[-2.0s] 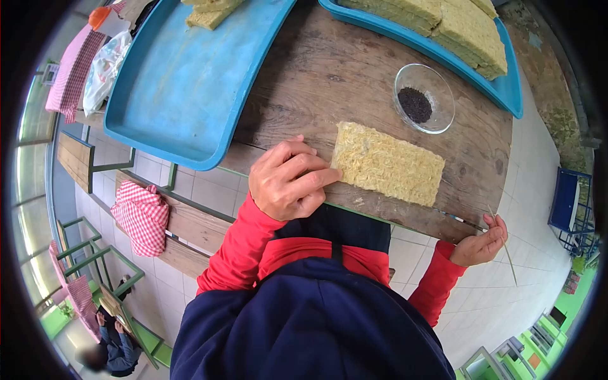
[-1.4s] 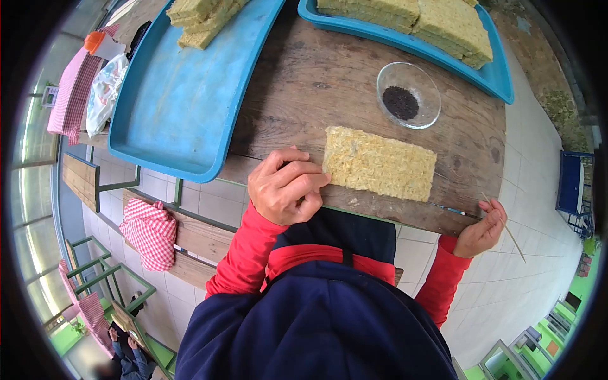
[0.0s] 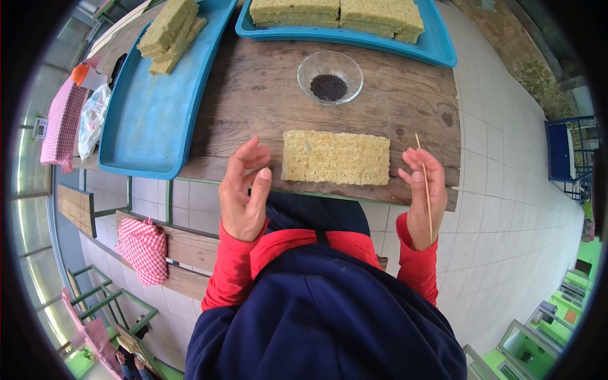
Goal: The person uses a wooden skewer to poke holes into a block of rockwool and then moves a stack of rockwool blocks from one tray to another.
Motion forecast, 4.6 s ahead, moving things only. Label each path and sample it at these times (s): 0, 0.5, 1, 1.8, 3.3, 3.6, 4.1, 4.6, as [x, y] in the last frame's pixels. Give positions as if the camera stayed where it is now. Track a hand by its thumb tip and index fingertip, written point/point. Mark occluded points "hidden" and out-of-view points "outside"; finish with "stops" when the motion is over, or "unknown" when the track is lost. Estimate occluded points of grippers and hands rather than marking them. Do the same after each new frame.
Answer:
thin wooden skewer: [427, 188] [420, 192] [373, 136] [302, 70] [290, 148] [304, 135] [310, 135] [323, 65]
left hand: [267, 169]/[253, 137] [270, 172]/[262, 143] [266, 145]/[273, 126] [267, 167]/[275, 155] [277, 165]/[281, 156] [281, 164]/[288, 147] [283, 163]/[289, 146] [294, 173]/[303, 145]
right hand: [417, 169]/[416, 148] [409, 173]/[406, 154] [409, 103]/[399, 106] [318, 77]/[324, 75] [303, 147]/[302, 142] [313, 139]/[313, 134] [316, 139]/[313, 136] [339, 72]/[340, 70]

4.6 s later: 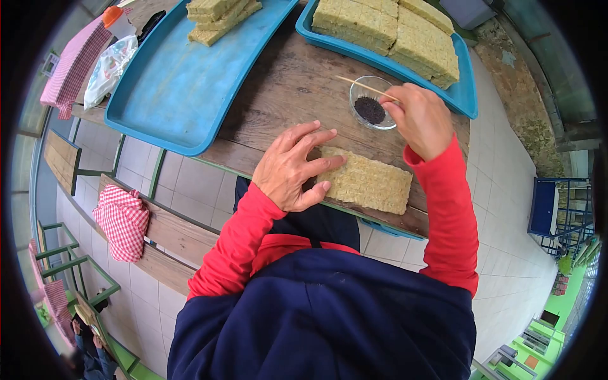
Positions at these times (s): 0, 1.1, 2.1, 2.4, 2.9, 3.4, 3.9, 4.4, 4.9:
thin wooden skewer: [376, 91] [355, 171] [364, 164] [363, 163] [370, 170] [360, 170] [388, 179] stops
left hand: [326, 185]/[338, 159] [321, 184]/[328, 164] [321, 181]/[327, 160] [322, 181]/[326, 160] [320, 180]/[322, 161] [318, 177]/[318, 168] stops
right hand: [389, 102]/[390, 100] [369, 175]/[370, 171] [373, 167]/[376, 164] [374, 166]/[375, 163] [377, 176]/[377, 171] [365, 174]/[367, 170] [385, 180]/[386, 176] stops

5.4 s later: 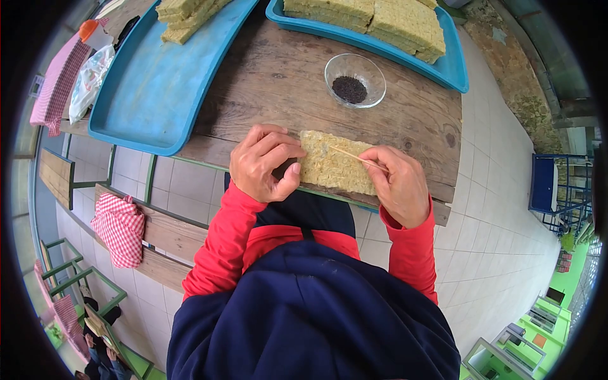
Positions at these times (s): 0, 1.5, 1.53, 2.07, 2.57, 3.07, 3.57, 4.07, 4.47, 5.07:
thin wooden skewer: [369, 162] [350, 84] [355, 90] [379, 158] [374, 153] [374, 152] [397, 154] [393, 168] [393, 167] [400, 156]
right hand: [371, 162]/[366, 158] [369, 92]/[372, 91] [374, 97]/[377, 96] [382, 158]/[385, 155] [380, 155]/[381, 150] [379, 155]/[379, 149] [397, 158]/[397, 153] [391, 169]/[392, 165] [391, 169]/[391, 166] [397, 159]/[397, 154]

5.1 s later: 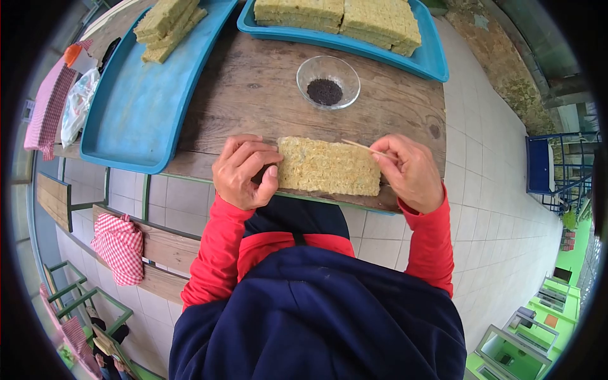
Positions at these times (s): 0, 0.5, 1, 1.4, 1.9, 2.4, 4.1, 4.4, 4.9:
thin wooden skewer: [380, 153] [309, 77] [304, 79] [314, 84] [379, 154] [381, 157] [444, 160] [433, 168] [433, 163]
right hand: [378, 156]/[377, 151] [326, 84]/[328, 82] [320, 83]/[326, 85] [330, 87]/[338, 87] [387, 158]/[389, 154] [383, 158]/[384, 155] [432, 145]/[404, 146] [426, 153]/[401, 159] [405, 151]/[399, 138]

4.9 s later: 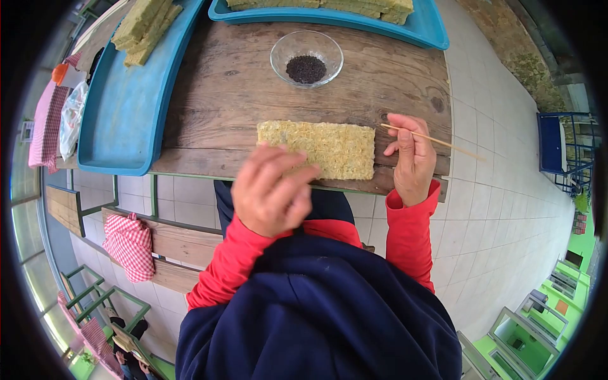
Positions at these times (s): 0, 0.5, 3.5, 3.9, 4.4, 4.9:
thin wooden skewer: [434, 140] [422, 124] [419, 128] [412, 125] [436, 130] [416, 137]
left hand: [298, 184]/[308, 166] [340, 198]/[353, 169] unknown
right hand: [400, 127]/[394, 113] [382, 125]/[383, 120] [380, 127]/[380, 123] [374, 127]/[374, 124] [399, 128]/[397, 121] [374, 139]/[372, 134]

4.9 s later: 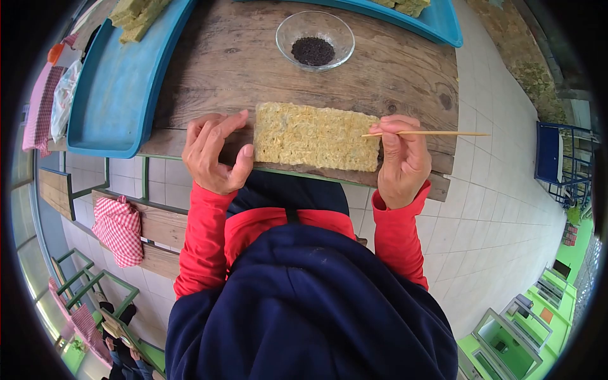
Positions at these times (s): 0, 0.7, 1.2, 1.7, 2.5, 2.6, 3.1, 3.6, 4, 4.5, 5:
thin wooden skewer: [426, 133] [423, 134] [412, 134] [431, 130] [419, 128] [419, 128] [413, 122] [408, 124] [412, 124] [407, 128] [403, 126]
left hand: [250, 141]/[243, 112] [253, 149]/[251, 124] [256, 153]/[248, 125] [255, 149]/[242, 117] [257, 148]/[242, 113] [258, 148]/[243, 115] [259, 151]/[246, 119] [262, 152]/[251, 121] stops
right hand: [381, 130]/[379, 125] [376, 130]/[376, 126] [368, 132]/[368, 128] [392, 122]/[391, 120] [380, 123]/[383, 119] [380, 123]/[381, 119] [371, 118]/[369, 112] [365, 116]/[363, 110] [369, 116]/[367, 112] [363, 117]/[358, 113] [357, 117]/[353, 113]

